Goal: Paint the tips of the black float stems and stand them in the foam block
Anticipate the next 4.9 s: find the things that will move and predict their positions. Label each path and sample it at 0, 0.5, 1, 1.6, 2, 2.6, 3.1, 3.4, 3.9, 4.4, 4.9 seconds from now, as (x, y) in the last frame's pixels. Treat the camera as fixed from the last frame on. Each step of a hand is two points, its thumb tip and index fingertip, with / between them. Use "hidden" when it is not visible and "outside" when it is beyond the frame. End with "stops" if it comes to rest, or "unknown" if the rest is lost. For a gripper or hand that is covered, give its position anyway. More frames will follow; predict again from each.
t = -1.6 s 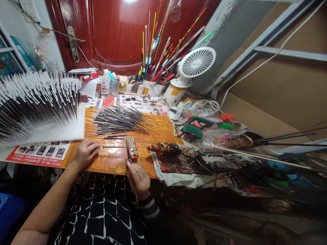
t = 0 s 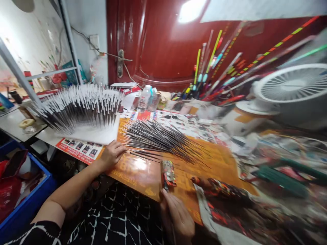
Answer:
thin paintbrush: (170, 212) (169, 206) (168, 200) outside hidden hidden hidden hidden (210, 241) (172, 213) (139, 194)
black float stem: (137, 154) (85, 114) hidden hidden hidden hidden hidden hidden hidden hidden hidden
black float stem: hidden hidden hidden (142, 148) (143, 149) (147, 152) (151, 158) (151, 159) (145, 159) (146, 160) (146, 163)
left hand: (125, 150)/(126, 151) (80, 104)/(82, 107) (87, 110)/(90, 111) (131, 146)/(130, 147) (131, 151)/(130, 151) (133, 154)/(133, 152) (134, 155)/(137, 153) (134, 154)/(136, 154) (126, 154)/(128, 153) (128, 155)/(130, 155) (131, 159)/(132, 158)

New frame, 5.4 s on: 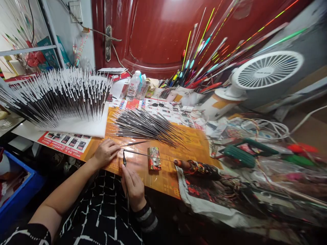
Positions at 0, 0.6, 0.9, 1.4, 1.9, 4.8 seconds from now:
thin paintbrush: (126, 182) (126, 183) (149, 191) (154, 192) (153, 189) hidden
black float stem: (134, 144) (134, 144) (134, 144) (134, 144) (134, 144) (140, 154)
left hand: (120, 150)/(121, 149) (120, 149)/(121, 149) (120, 149)/(121, 148) (118, 148)/(120, 147) (118, 147)/(120, 147) (129, 148)/(125, 145)
right hand: (124, 175)/(122, 166) (125, 175)/(123, 167) (144, 182)/(144, 175) (149, 178)/(151, 171) (149, 177)/(153, 170) unknown

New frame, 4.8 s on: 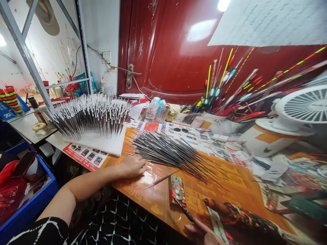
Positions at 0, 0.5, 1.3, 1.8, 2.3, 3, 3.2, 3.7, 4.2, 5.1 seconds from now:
thin paintbrush: hidden hidden outside (196, 206) (195, 209) (141, 208) (142, 208) (141, 210) (141, 207) (176, 233)
black float stem: (159, 180) (155, 173) (156, 173) (153, 171) (156, 172) (153, 175) stops
small paint-stained box: (177, 191) (177, 191) (177, 191) (177, 185) (178, 185) (177, 188) stops
left hand: (147, 171)/(142, 167) (139, 172)/(141, 171) (136, 165)/(138, 165) (132, 164)/(134, 164) (135, 166)/(137, 166) (137, 170)/(137, 170) stops

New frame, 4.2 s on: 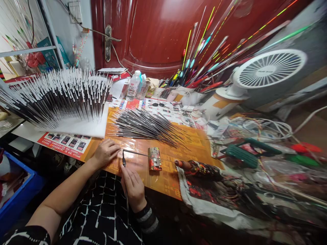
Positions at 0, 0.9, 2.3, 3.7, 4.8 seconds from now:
thin paintbrush: (126, 182) (155, 196) (154, 190) hidden hidden
black float stem: (135, 152) (135, 151) (135, 150) (88, 102) hidden
left hand: (121, 150)/(121, 149) (120, 149)/(121, 149) (119, 147)/(120, 147) (83, 98)/(84, 104) (122, 134)/(120, 134)
right hand: (123, 174)/(123, 167) (149, 183)/(150, 176) (150, 178)/(153, 171) unknown

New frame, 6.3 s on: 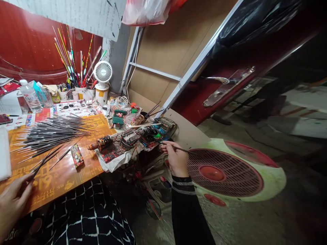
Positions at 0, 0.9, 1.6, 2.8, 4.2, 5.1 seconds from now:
thin paintbrush: (176, 148) hidden (99, 193) (57, 215) (83, 195) (83, 192)
black float stem: (43, 162) (56, 169) stops
left hand: (30, 183)/(35, 171) (33, 180)/(38, 178) (31, 182)/(37, 178) (40, 183)/(43, 180) (37, 182)/(40, 180) (36, 181)/(39, 180)

